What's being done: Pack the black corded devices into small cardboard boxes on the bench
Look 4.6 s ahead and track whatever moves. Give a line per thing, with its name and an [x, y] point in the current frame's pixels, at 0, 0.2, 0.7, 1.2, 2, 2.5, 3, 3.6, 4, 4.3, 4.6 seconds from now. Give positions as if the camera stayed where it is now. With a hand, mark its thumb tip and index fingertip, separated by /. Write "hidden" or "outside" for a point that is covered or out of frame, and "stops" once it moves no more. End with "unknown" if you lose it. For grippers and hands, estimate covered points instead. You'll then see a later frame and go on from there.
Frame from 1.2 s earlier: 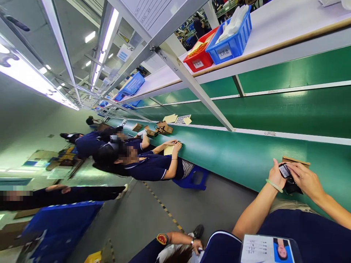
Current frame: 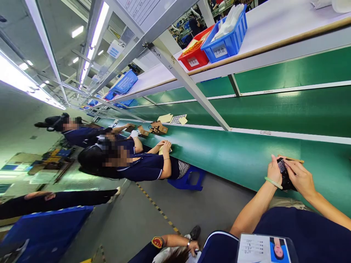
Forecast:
black corded adapter: [284, 172] [284, 173] [284, 174] [286, 174] [287, 174] [287, 173] [273, 161] [284, 171] [281, 167] stops
left hand: [271, 155]/[285, 159] [272, 156]/[286, 159] [273, 157]/[286, 161] [279, 157]/[289, 159] [277, 153]/[288, 159] [283, 157]/[289, 157] [253, 148]/[266, 151] [276, 153]/[285, 165] [273, 153]/[284, 160] [275, 154]/[286, 161] [270, 152]/[286, 162]
right hand: [287, 167]/[283, 161] [287, 167]/[283, 161] [285, 166]/[283, 161] [288, 164]/[284, 159] [285, 163]/[284, 163] [289, 161]/[289, 164] [292, 170]/[298, 179] [288, 158]/[289, 162] [286, 159]/[285, 171] [283, 166]/[284, 170] [288, 172]/[291, 180]

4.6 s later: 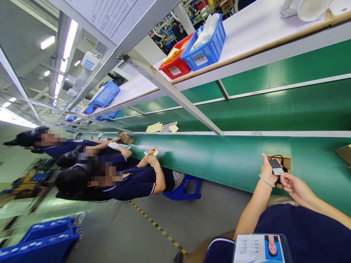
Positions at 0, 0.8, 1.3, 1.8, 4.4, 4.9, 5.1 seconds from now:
small cardboard box: [283, 165] [283, 165] [283, 165] [283, 165] [274, 168] [223, 160] [202, 156]
black corded adapter: [275, 165] [274, 165] [272, 165] [270, 164] [273, 174] [221, 165] [200, 161]
left hand: [262, 154]/[278, 161] [261, 155]/[273, 161] [259, 154]/[272, 160] [257, 155]/[271, 160] [261, 171]/[261, 172] [214, 163]/[214, 164] [189, 160]/[191, 160]
right hand: [281, 172]/[284, 180] [282, 180]/[272, 173] stops

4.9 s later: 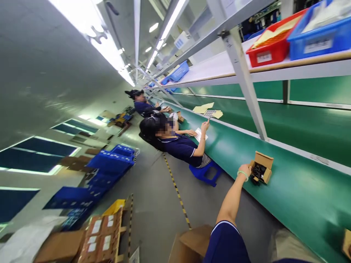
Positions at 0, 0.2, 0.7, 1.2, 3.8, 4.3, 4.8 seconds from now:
small cardboard box: [262, 168] [241, 154] [206, 125] stops
black corded adapter: [258, 172] [236, 157] [215, 140] [215, 140] [215, 140] [215, 140] hidden
small cardboard box: hidden hidden hidden outside [248, 159] [243, 153] [234, 146]
black corded adapter: hidden hidden hidden hidden [246, 161] [242, 153] [233, 147]
small cardboard box: hidden hidden hidden hidden [323, 178] [323, 178] [318, 168]
left hand: [251, 167]/[250, 167] [227, 151]/[227, 152] [224, 174]/[221, 174] [285, 184]/[282, 187] [247, 199]/[238, 191] [247, 161]/[239, 154] [241, 160]/[233, 154]

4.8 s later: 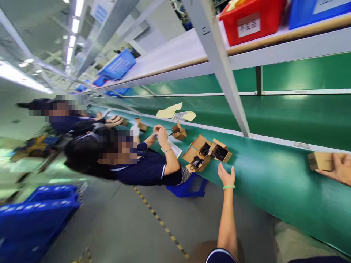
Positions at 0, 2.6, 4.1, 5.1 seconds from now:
small cardboard box: [322, 162] outside outside outside
black corded adapter: hidden [342, 218] outside outside
left hand: [233, 167]/[222, 162] [335, 223]/[323, 222] [329, 209]/[325, 208] [347, 210]/[340, 206]
right hand: [321, 166]/[333, 156] outside outside outside

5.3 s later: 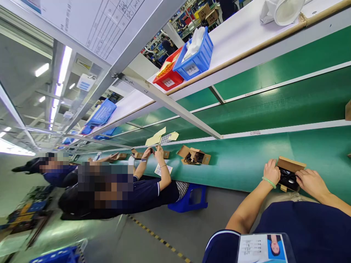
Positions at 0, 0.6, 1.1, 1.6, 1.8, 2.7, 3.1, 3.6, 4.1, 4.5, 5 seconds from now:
small cardboard box: [290, 174] [290, 174] [292, 173] [279, 164] [275, 162] [270, 163] [279, 158] stops
black corded adapter: [288, 180] [288, 179] [287, 177] [276, 170] [269, 168] [273, 165] [272, 162] [271, 168] [272, 169] [271, 168] [269, 167]
left hand: [280, 171]/[280, 169] [283, 172]/[278, 169] [278, 166]/[278, 166] [267, 164]/[268, 164] [263, 165]/[263, 167] [263, 167]/[264, 168] [275, 162]/[274, 155] [263, 159]/[272, 158] [261, 162]/[270, 157] stops
right hand: [297, 177]/[297, 177] [297, 177]/[297, 178] [296, 176]/[297, 178] [281, 170]/[281, 168] [273, 165]/[272, 167] [274, 156]/[271, 155] [274, 148]/[271, 150] [278, 162]/[274, 160] [276, 165]/[271, 163] [276, 165]/[271, 163] [275, 170]/[272, 172]

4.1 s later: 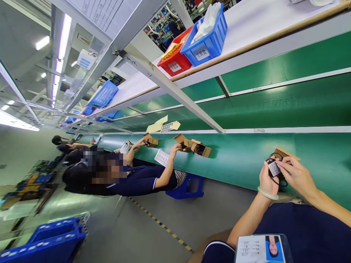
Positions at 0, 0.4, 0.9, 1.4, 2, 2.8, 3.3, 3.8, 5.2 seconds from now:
black corded adapter: [275, 170] [275, 169] [272, 168] [276, 167] [275, 165] [276, 165] [274, 164] [257, 159] [272, 164]
small printed label: [274, 169] [275, 169] [272, 167] hidden hidden hidden [274, 167] hidden [287, 157]
left hand: [265, 162]/[274, 157] [266, 164]/[274, 158] [265, 163]/[273, 158] [274, 163]/[275, 154] [272, 161]/[276, 155] [269, 159]/[278, 156] [263, 155]/[275, 157] [240, 151]/[253, 151] [261, 154]/[268, 150]
right hand: [281, 166]/[275, 163] [281, 166]/[275, 164] [278, 171]/[275, 173] [280, 165]/[277, 161] [279, 166]/[282, 167] [279, 163]/[279, 175] [276, 167]/[282, 174] unknown

